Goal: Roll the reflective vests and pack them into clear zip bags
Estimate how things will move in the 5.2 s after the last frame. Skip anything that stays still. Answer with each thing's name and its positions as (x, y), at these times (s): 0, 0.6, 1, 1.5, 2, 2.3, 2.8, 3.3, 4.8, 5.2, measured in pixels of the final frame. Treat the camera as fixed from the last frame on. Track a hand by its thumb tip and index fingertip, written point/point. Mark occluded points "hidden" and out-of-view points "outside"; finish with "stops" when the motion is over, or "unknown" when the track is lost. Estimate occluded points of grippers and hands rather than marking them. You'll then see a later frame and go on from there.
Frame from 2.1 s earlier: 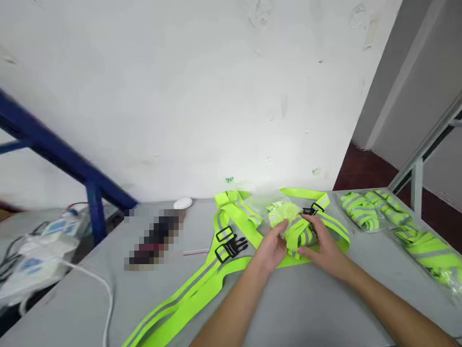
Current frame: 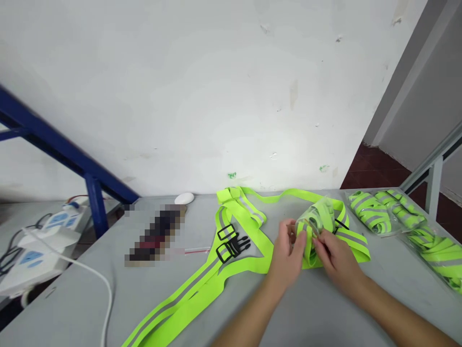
rolled reflective vest: (315, 227) (316, 229) (321, 223) (322, 221) (304, 214) (307, 214) (324, 221) (316, 233) (297, 232) (300, 236)
clear zip bag: (318, 220) (319, 223) (323, 219) (324, 217) (303, 210) (305, 211) (326, 217) (317, 230) (301, 238) (302, 239)
left hand: (306, 231)/(301, 226) (295, 229)/(287, 233) (313, 244)/(313, 238) (303, 229)/(307, 235) (286, 227)/(296, 224) (301, 233)/(304, 226) (310, 236)/(308, 233) (303, 236)/(297, 245) (302, 241)/(294, 239) (307, 236)/(310, 241)
right hand: (314, 241)/(322, 253) (311, 247)/(320, 263) (317, 236)/(323, 251) (303, 244)/(304, 255) (309, 234)/(314, 240) (313, 235)/(316, 245) (311, 247)/(312, 260) (320, 237)/(328, 255) (314, 231)/(313, 240) (315, 235)/(312, 241)

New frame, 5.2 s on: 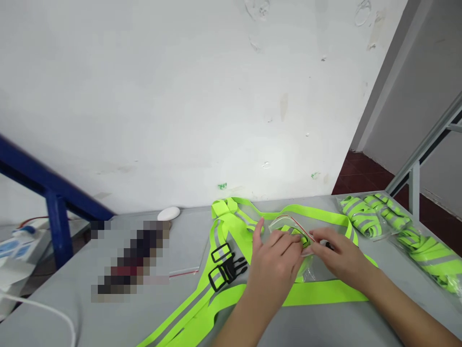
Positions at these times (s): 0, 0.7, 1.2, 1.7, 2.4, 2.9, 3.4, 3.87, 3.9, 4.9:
rolled reflective vest: (297, 247) (294, 257) (297, 255) (303, 259) (300, 258) (301, 256) (299, 256) (300, 255) (300, 255) (296, 259)
clear zip bag: (300, 250) (296, 256) (299, 255) (305, 260) (302, 260) (302, 258) (301, 259) (303, 255) (303, 255) (297, 256)
left hand: (304, 247)/(308, 252) (297, 247)/(295, 232) (306, 262)/(299, 237) (318, 277)/(303, 249) (319, 282)/(310, 239) (319, 280)/(312, 240) (322, 281)/(315, 242) (316, 262)/(309, 238) (316, 263)/(309, 238) (295, 236)/(294, 231)
right hand: (313, 244)/(310, 250) (313, 255)/(316, 247) (312, 255)/(333, 251) (321, 263)/(337, 265) (309, 285)/(302, 274) (309, 287)/(296, 273) (306, 305)/(305, 281) (314, 269)/(308, 256) (313, 270)/(308, 257) (324, 239)/(324, 243)

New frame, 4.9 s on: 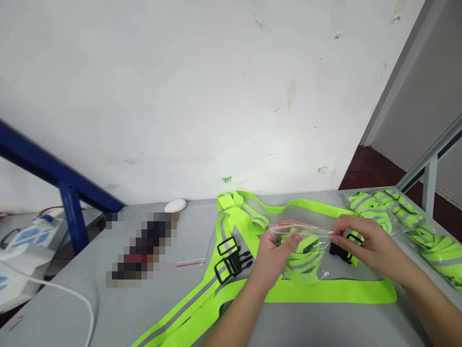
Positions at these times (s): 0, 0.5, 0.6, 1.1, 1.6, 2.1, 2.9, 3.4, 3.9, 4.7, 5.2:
rolled reflective vest: (302, 255) (300, 255) (300, 255) (313, 272) (312, 266) (309, 265) (316, 265) (321, 268) (326, 273) (321, 262) (321, 260)
clear zip bag: (303, 253) (303, 252) (303, 252) (318, 273) (316, 268) (311, 266) (318, 264) (321, 268) (326, 273) (321, 260) (321, 259)
left hand: (301, 232)/(300, 227) (292, 225)/(291, 226) (292, 225)/(291, 226) (319, 252)/(321, 249) (301, 245)/(311, 253) (291, 234)/(293, 239) (303, 240)/(299, 231) (321, 254)/(316, 237) (337, 277)/(324, 246) (308, 249)/(308, 244) (316, 252)/(315, 242)
right hand: (331, 236)/(331, 240) (326, 232)/(330, 240) (323, 234)/(328, 240) (319, 249)/(324, 259) (316, 251)/(316, 258) (328, 240)/(330, 250) (328, 238)/(328, 243) (329, 241)/(343, 249) (327, 250)/(336, 258) (327, 236)/(333, 244) (326, 234)/(333, 242)

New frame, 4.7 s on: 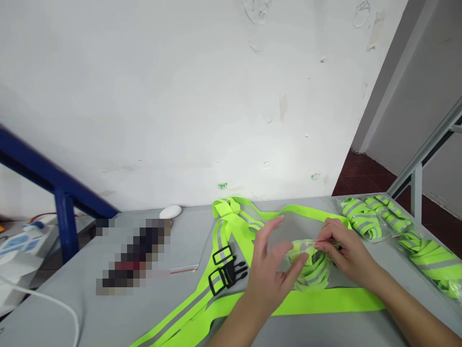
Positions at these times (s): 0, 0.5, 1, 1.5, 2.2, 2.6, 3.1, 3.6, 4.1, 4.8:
rolled reflective vest: (310, 266) (311, 265) (315, 267) (312, 265) (311, 255) (311, 257) (313, 261) (314, 261) (310, 262) (300, 265)
clear zip bag: (310, 264) (311, 263) (315, 265) (311, 262) (311, 254) (311, 256) (313, 259) (314, 260) (310, 260) (301, 262)
left hand: (299, 253)/(298, 248) (306, 257)/(305, 247) (311, 264)/(308, 264) (302, 252)/(291, 236) (288, 238)/(291, 242) (297, 242)/(303, 241) (306, 249)/(310, 247) (308, 249)/(313, 253) (304, 245)/(303, 250) (286, 228)/(291, 233)
right hand: (317, 240)/(323, 249) (317, 239)/(323, 247) (316, 239)/(322, 249) (320, 236)/(324, 246) (320, 234)/(325, 243) (318, 237)/(323, 246) (317, 246)/(315, 247) (312, 251)/(312, 252) (311, 245)/(315, 252) (312, 238)/(324, 249)

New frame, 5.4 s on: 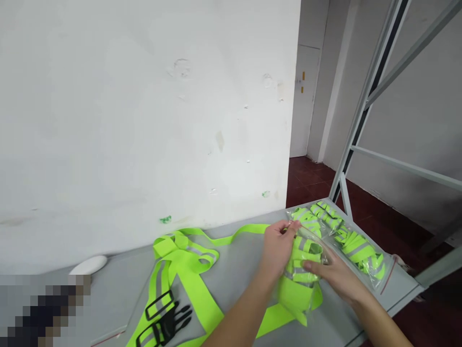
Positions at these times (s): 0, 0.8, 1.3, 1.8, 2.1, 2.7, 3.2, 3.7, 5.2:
rolled reflective vest: (301, 273) (303, 230) (282, 255) (281, 233) (281, 223) (280, 226) (290, 214) (255, 229) (250, 231)
clear zip bag: (302, 268) (304, 227) (284, 259) (283, 235) (283, 224) (282, 230) (292, 218) (256, 234) (248, 235)
reflective strap vest with black buckle: (191, 292) (191, 297) (164, 308) (184, 278) (184, 278) (184, 278) (184, 278) (184, 278) outside
bagged reflective vest: (362, 254) (362, 254) (362, 254) (352, 243) (346, 251) (304, 213) hidden hidden hidden
bagged reflective vest: (307, 221) (307, 221) (307, 221) (307, 221) (307, 221) (307, 221) (307, 221) (270, 243) hidden
bagged reflective vest: (326, 215) (326, 215) (326, 215) (326, 215) (326, 215) (326, 215) (322, 210) (281, 223) (285, 229)
left hand: (301, 219)/(300, 230) (247, 277)/(252, 259) (235, 266)/(246, 244) (287, 250)/(277, 228) (289, 237)/(279, 217) (264, 241)/(264, 231) (290, 214)/(276, 205) (255, 231)/(242, 222) (5, 321)/(66, 282)
right hand: (304, 261)/(297, 238) (306, 225)/(304, 212) (313, 271)/(281, 259) (351, 253)/(355, 236) (349, 263)/(358, 243) (301, 224)/(312, 207) (319, 208)/(327, 204) (277, 221)/(287, 211) (199, 229)/(184, 231)

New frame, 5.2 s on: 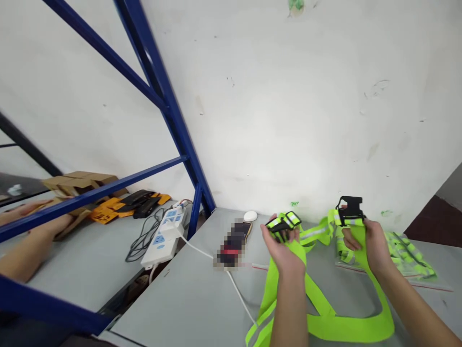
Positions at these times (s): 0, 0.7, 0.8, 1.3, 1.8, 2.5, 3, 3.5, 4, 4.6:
reflective strap vest with black buckle: (318, 275) (336, 279) (329, 281) (322, 286) (325, 284) (329, 285) (334, 269) (345, 243) (365, 269) (368, 300)
left hand: (262, 225)/(276, 217) (312, 208)/(304, 197) (312, 227)/(303, 211) (322, 248)/(311, 237) (330, 255)/(315, 247) (341, 271)/(329, 263) (307, 254)/(309, 234) (258, 209)/(252, 196) (272, 203)/(269, 209) (279, 261)/(266, 270)
right hand: (357, 219)/(341, 215) (386, 243)/(387, 269) (373, 250)/(367, 264) (363, 276)/(356, 268) (361, 281)/(356, 277) (356, 288)/(351, 285) (386, 270)/(381, 247) unknown

